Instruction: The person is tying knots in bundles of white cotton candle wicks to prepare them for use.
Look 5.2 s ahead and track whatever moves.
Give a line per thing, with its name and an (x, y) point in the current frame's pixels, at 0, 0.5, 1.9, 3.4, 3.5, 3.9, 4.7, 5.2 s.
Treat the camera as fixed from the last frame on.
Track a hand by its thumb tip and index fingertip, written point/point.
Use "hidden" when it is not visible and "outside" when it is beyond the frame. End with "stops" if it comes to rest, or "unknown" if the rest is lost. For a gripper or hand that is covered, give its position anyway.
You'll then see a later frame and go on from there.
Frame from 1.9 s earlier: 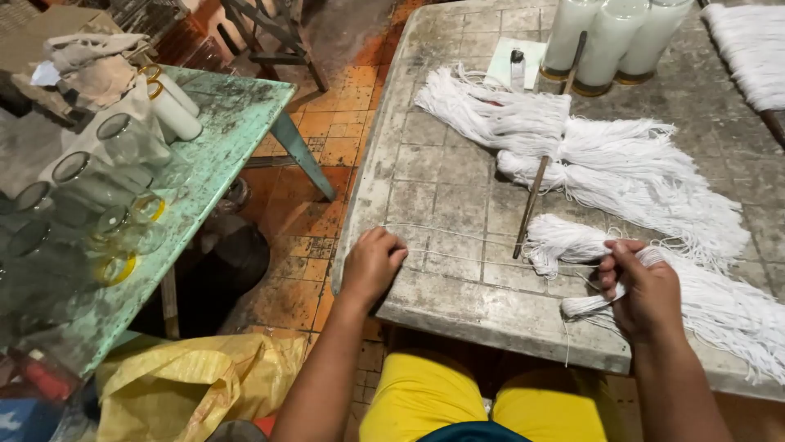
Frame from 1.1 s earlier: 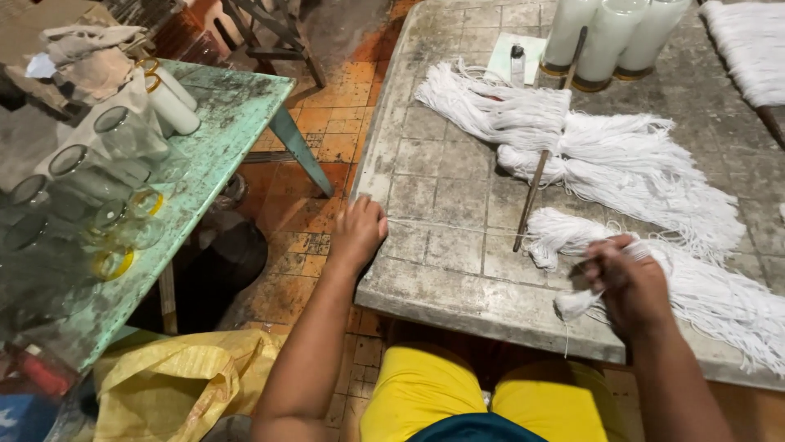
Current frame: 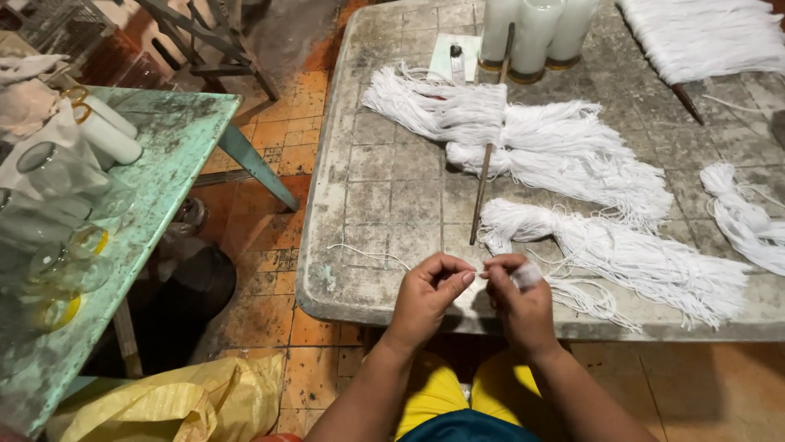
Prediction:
small bundle of knotted white wicks: (526, 277) (518, 280) (499, 313) (595, 259) (603, 265) (496, 264) (544, 296) (540, 296)
white wick strand: (395, 259) (386, 273) (404, 278) hidden hidden hidden hidden hidden
white wick strand: hidden hidden hidden (270, 193) (297, 198) (420, 225) (441, 230) (445, 237)
left hand: (477, 272)/(475, 264) (472, 272)/(469, 267) (489, 279)/(493, 278) (202, 156)/(198, 157) unknown
right hand: (495, 269)/(487, 267) (482, 283)/(482, 277) (469, 359)/(466, 339) (552, 250)/(562, 224) (559, 249)/(554, 235) (460, 273)/(455, 267) (575, 244)/(567, 234) (583, 239)/(578, 238)

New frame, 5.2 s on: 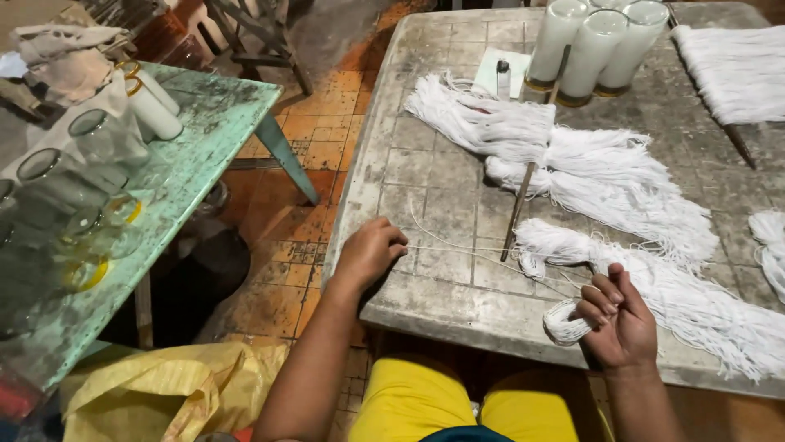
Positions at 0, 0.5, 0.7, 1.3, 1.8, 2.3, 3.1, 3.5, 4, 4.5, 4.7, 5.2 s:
small bundle of knotted white wicks: (569, 324) (575, 323) (576, 324) (647, 309) (583, 332) (520, 367) (581, 316) (588, 318) (629, 344) (647, 283) (607, 277) (630, 291)
white wick strand: (478, 252) (482, 238) (485, 240) (475, 276) (424, 286) (432, 291) (452, 284) (453, 287) (559, 332) hidden hidden hidden
white wick strand: hidden hidden hidden hidden hidden hidden hidden hidden hidden hidden (497, 237) (375, 226)
left hand: (406, 248)/(404, 243) (408, 205)/(404, 212) (411, 206)/(409, 207) (363, 241)/(363, 224) (521, 318)/(524, 303) (537, 344)/(540, 341) (525, 313)/(523, 315) (527, 311)/(524, 310) (541, 326)/(541, 329) (514, 242)/(515, 235) (475, 237)/(472, 231) (249, 196)/(243, 192)
right hand: (622, 272)/(617, 270) (629, 275)/(628, 272) (627, 276)/(626, 273) (602, 290)/(611, 291) (530, 316)/(530, 311) (509, 327)/(494, 328) (537, 310)/(534, 307) (552, 307)/(546, 310) (605, 360)/(594, 330) (593, 281)/(626, 239) (562, 285)/(591, 238) (577, 272)/(590, 257)

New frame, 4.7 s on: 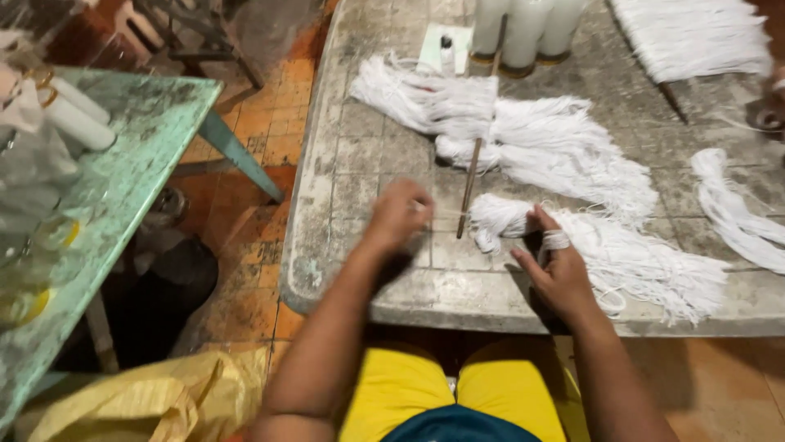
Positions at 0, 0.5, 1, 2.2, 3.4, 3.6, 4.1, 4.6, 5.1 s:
small bundle of knotted white wicks: (556, 241) (576, 252) (480, 254) (519, 278) (523, 279) (516, 277) (613, 254) (526, 287) (486, 338)
white wick strand: (450, 214) (325, 216) (337, 265) (441, 250) (408, 245) (408, 248) (423, 240) (370, 262) (382, 273)
left hand: (429, 216)/(426, 211) (183, 201)/(174, 197) (439, 263)/(434, 260) (382, 238)/(382, 251) (319, 227)/(321, 229) (320, 225)/(318, 226) (312, 242)/(307, 240) (477, 290)/(482, 269) (494, 309)/(499, 301)
right hand: (515, 254)/(538, 205) (527, 239)/(538, 223) (440, 270)/(439, 256) (531, 250)/(530, 248) (519, 252)/(525, 251) (504, 253)/(506, 255) (562, 249)/(563, 251) (484, 280)/(485, 276) (476, 289)/(470, 301)

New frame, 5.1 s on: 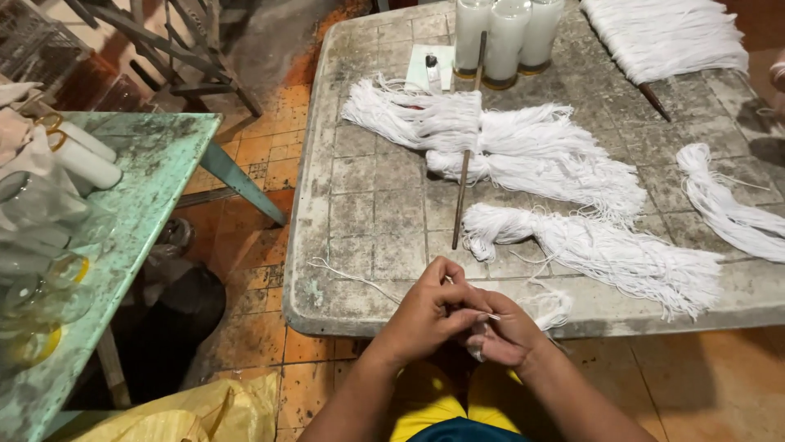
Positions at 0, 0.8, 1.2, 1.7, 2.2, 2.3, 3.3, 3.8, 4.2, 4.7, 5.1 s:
small bundle of knotted white wicks: (481, 344) (525, 280) (528, 274) (581, 308) (595, 239) (564, 240) (522, 255) (501, 255) (660, 262) (713, 268) (526, 294)
white wick strand: (374, 286) (379, 288) (385, 288) (522, 287) hidden hidden hidden hidden hidden hidden hidden
white wick strand: hidden hidden hidden hidden hidden hidden (316, 235) (451, 243) (497, 205) (478, 226) (465, 243)
white wick strand: hidden hidden hidden hidden hidden hidden (301, 238) (431, 231) (397, 198) stops
left hand: (482, 314)/(486, 305) (467, 288)/(465, 287) (475, 286)/(474, 281) (483, 295)/(485, 295) (465, 236)/(462, 233) (464, 231)/(461, 226) (388, 235)/(383, 234) (449, 241)/(450, 241) (299, 197)/(302, 193) (427, 132)/(426, 137) (515, 313)/(537, 271)
right hand: (468, 296)/(463, 308) (484, 283)/(483, 281) (503, 279)/(499, 293) (609, 282)/(599, 225) (550, 235)/(584, 200) (522, 241)/(543, 205) (479, 253)/(475, 242) (462, 254)/(459, 249) (725, 230)/(701, 211) (659, 260)/(647, 267) (510, 312)/(494, 315)

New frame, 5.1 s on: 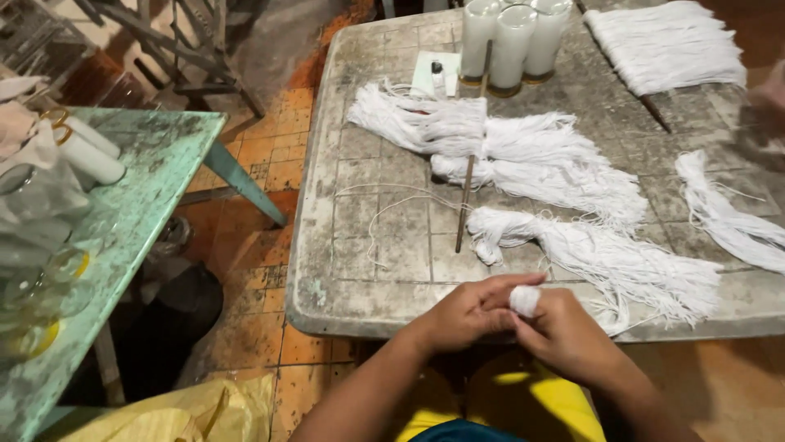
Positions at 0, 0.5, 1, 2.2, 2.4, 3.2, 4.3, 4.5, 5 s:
small bundle of knotted white wicks: (525, 301) (563, 264) (556, 317) (598, 299) (614, 264) (481, 319) (517, 296) (524, 286) (590, 320)
white wick strand: (464, 248) (447, 267) (443, 273) (448, 282) (445, 286) (380, 282) (380, 298) (471, 295) (542, 285)
left hand: (515, 320)/(538, 278) (359, 270)/(356, 286) (319, 247)/(335, 216) (343, 271)/(340, 269) (344, 273)/(343, 264) (474, 307)/(474, 297) (466, 296)/(465, 294) (468, 298)/(467, 292) (470, 279)/(475, 277)
right hand: (509, 319)/(493, 322) (539, 259)/(540, 264) (559, 252)/(565, 254) (608, 251)/(608, 251) (568, 256)/(574, 254) (470, 303)/(456, 304) (472, 294)/(474, 289) (511, 281)/(506, 295) (728, 258)/(747, 254)

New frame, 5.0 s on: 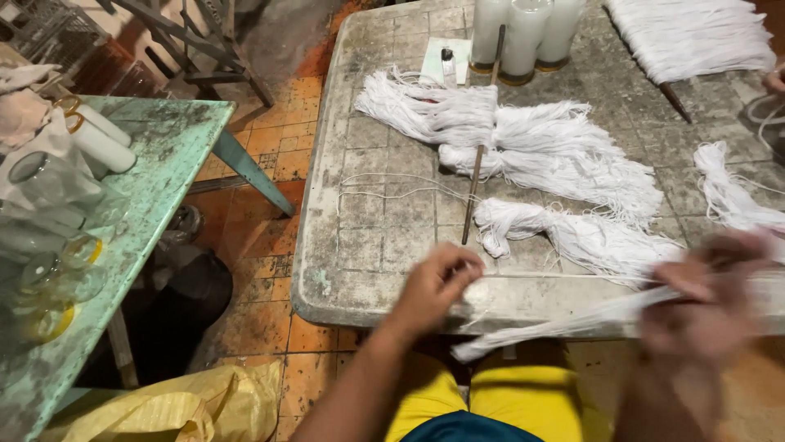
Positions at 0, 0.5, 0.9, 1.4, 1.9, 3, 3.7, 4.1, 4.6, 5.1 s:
small bundle of knotted white wicks: (601, 314) (601, 256) (532, 265) (520, 272) (574, 294) (571, 302) (519, 298) (529, 302) (504, 289) (525, 294)
white wick strand: (407, 185) (397, 185) (399, 220) (385, 262) (457, 269) (476, 273) (423, 286) (391, 283) (365, 294) (375, 301)
left hand: (478, 270)/(483, 269) (472, 211)/(470, 206) (465, 253)/(465, 248) (479, 276)/(472, 277) (337, 247)/(333, 253) (396, 291)/(395, 291) (406, 269)/(409, 260) (482, 303)/(483, 292) (477, 292)/(474, 285) (480, 302)/(478, 297)
right hand: (751, 253)/(772, 249) (555, 259)/(561, 230) (483, 272)/(486, 250) (493, 275)/(494, 292) (606, 233)/(599, 242) (605, 236)/(605, 247) (477, 309)/(477, 304) (482, 300)/(482, 294) (478, 295)/(474, 294) (489, 292)/(486, 289)

